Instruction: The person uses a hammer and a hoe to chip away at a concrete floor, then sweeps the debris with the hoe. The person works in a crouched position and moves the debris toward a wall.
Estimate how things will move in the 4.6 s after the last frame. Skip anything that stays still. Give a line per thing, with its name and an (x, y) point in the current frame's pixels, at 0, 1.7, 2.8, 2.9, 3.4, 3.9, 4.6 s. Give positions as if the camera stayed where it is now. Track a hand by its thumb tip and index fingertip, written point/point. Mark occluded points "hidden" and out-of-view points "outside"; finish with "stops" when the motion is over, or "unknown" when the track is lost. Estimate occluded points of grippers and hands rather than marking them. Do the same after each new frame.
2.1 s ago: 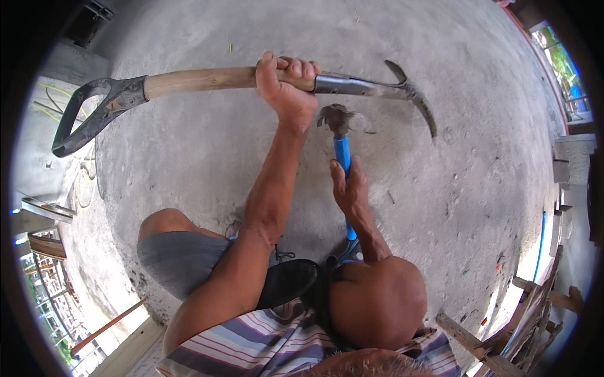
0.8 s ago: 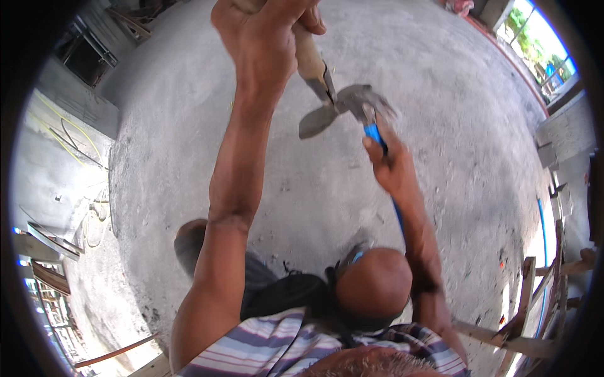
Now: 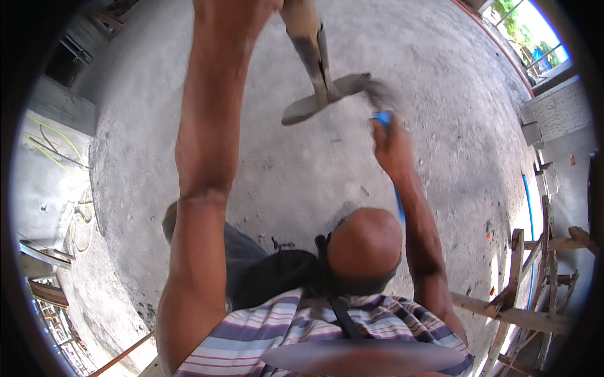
D-handle shovel with wooden shaft: (307, 40) hidden (207, 59) (207, 57) (207, 60) (203, 60) (206, 66)
claw hammer with blue handle: (385, 124) (385, 149) (270, 61) (262, 51) (258, 49) (258, 56) (258, 49)
right hand: (377, 116)/(390, 109) (380, 145)/(381, 157) (262, 69)/(268, 54) (255, 57)/(258, 49) (249, 58)/(260, 59) (250, 64)/(262, 62) (246, 59)/(259, 58)

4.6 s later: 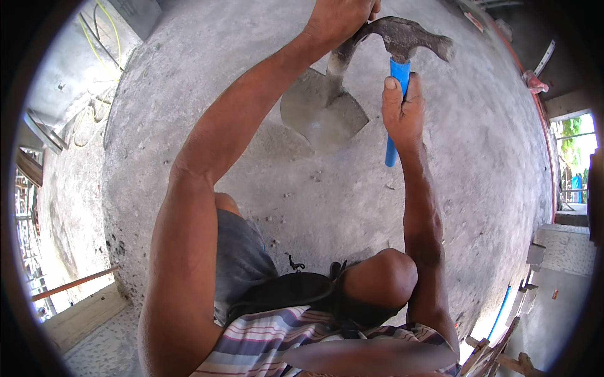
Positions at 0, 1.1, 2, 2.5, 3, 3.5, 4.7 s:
claw hammer with blue handle: (400, 77) (413, 92) (386, 113) (397, 116) (411, 101) (392, 85) (420, 125)
left hand: outside outside outside outside outside outside/(368, 5) outside/(359, 5)
right hand: (385, 79)/(392, 84) (405, 94)/(400, 107) (396, 74)/(380, 99) (393, 77)/(386, 104) (391, 99)/(397, 107) (370, 79)/(383, 87) (411, 116)/(405, 134)

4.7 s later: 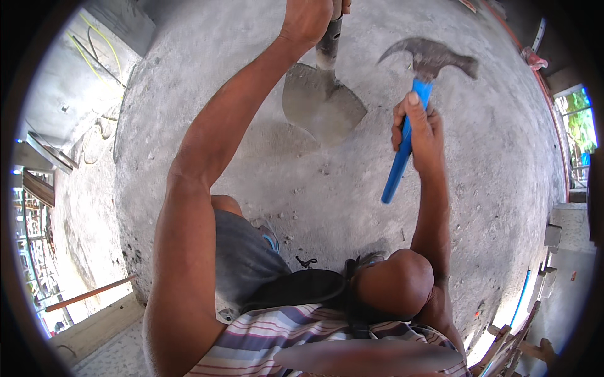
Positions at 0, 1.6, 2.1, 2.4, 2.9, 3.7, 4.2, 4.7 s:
D-handle shovel with wooden shaft: (329, 40) (392, 87) (328, 70) (329, 80) (340, 94) (332, 104) (329, 120) (347, 127)
claw hammer with blue handle: (416, 104) (434, 178) (434, 182) (462, 196) (463, 190) (400, 182) (479, 210) (395, 159)
left hand: outside (349, 19)/(359, 24) (286, 14)/(309, 35) (290, 27)/(309, 44) (310, 39)/(321, 54) (291, 44)/(312, 63) (261, 67)/(306, 89) (283, 66)/(328, 86)
right hand: (405, 95)/(403, 115) (453, 169)/(421, 185) (452, 173)/(419, 183) (495, 197)/(452, 186) (487, 170)/(446, 181) (420, 154)/(392, 190) (511, 203)/(466, 203) (372, 168)/(366, 130)

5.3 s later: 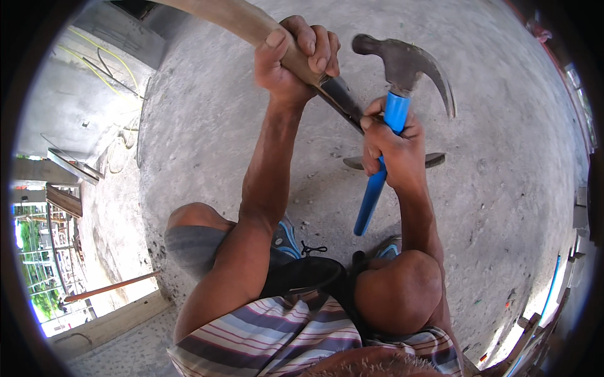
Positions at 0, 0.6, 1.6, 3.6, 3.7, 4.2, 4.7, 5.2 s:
D-handle shovel with wooden shaft: (326, 85) (436, 66) (469, 85) (479, 84) (478, 85) (476, 70) (477, 72) (453, 54)
claw hammer with blue handle: (394, 118) (470, 161) (499, 129) (524, 148) (517, 143) (479, 144) (471, 135) (467, 181)
left hand: (263, 37)/(305, 51) (455, 8)/(444, 20) (518, 34)/(498, 42) (528, 48)/(509, 53) (527, 49)/(509, 54) (513, 32)/(494, 40) (509, 29)/(491, 39) outside/(457, 21)
right hand: (367, 120)/(369, 118) (486, 146)/(459, 135) (489, 123)/(481, 129) (515, 135)/(496, 140) (511, 128)/(489, 134) (480, 127)/(463, 137) (468, 124)/(455, 130) (460, 177)/(451, 186)

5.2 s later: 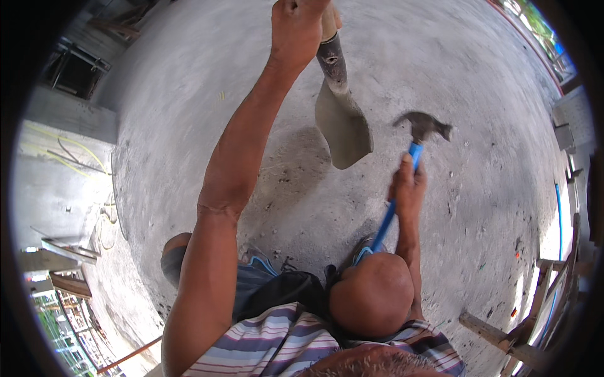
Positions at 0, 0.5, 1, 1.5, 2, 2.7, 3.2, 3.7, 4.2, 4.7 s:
D-handle shovel with wooden shaft: (329, 47) (224, 72) (197, 104) (200, 105) (194, 110) (193, 115) (193, 135) (168, 171) (110, 185) (106, 247)
claw hammer with blue handle: (412, 162) (428, 176) (303, 124) (288, 137) (286, 141) (338, 156) (388, 196) stops
left hand: outside/(325, 8) (179, 44)/(199, 49) (163, 88)/(167, 91) (165, 91)/(170, 90) (167, 98)/(171, 97) (163, 100)/(168, 100) (171, 123)/(189, 121) (100, 255)/(110, 246) (122, 355)/(130, 334) outside
right hand: (404, 160)/(400, 172) (422, 185)/(414, 185) (289, 141)/(292, 148) (284, 149)/(293, 145) (278, 153)/(291, 148) (323, 172)/(336, 170) (331, 173)/(327, 165) (225, 92)/(220, 92) (84, 125)/(86, 131) (73, 198)/(76, 202)

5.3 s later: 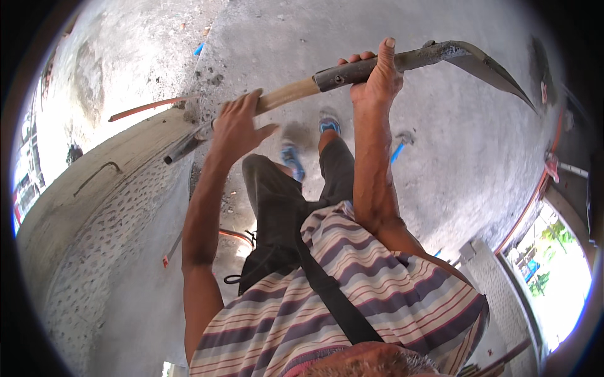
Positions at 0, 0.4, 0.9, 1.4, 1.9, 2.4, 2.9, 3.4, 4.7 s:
D-handle shovel with wooden shaft: (321, 82) (310, 170) (347, 235) (250, 195) (313, 229) (263, 212) (251, 187) (255, 211) (314, 308)
left hand: (268, 126)/(254, 96) (268, 172)/(264, 157) (54, 211)/(40, 210) (56, 228)/(49, 231) (57, 231)/(55, 240) (56, 230)/(57, 244) (53, 233)/(54, 248) (134, 232)/(129, 216) (100, 276)/(109, 284)
right hand: (389, 43)/(379, 54) (395, 169)/(390, 167) (402, 257)/(395, 258) (297, 202)/(293, 204) (358, 248)/(351, 249) (304, 214)/(304, 214) (287, 188)/(290, 185) (313, 228)/(297, 214) (392, 291)/(385, 288)

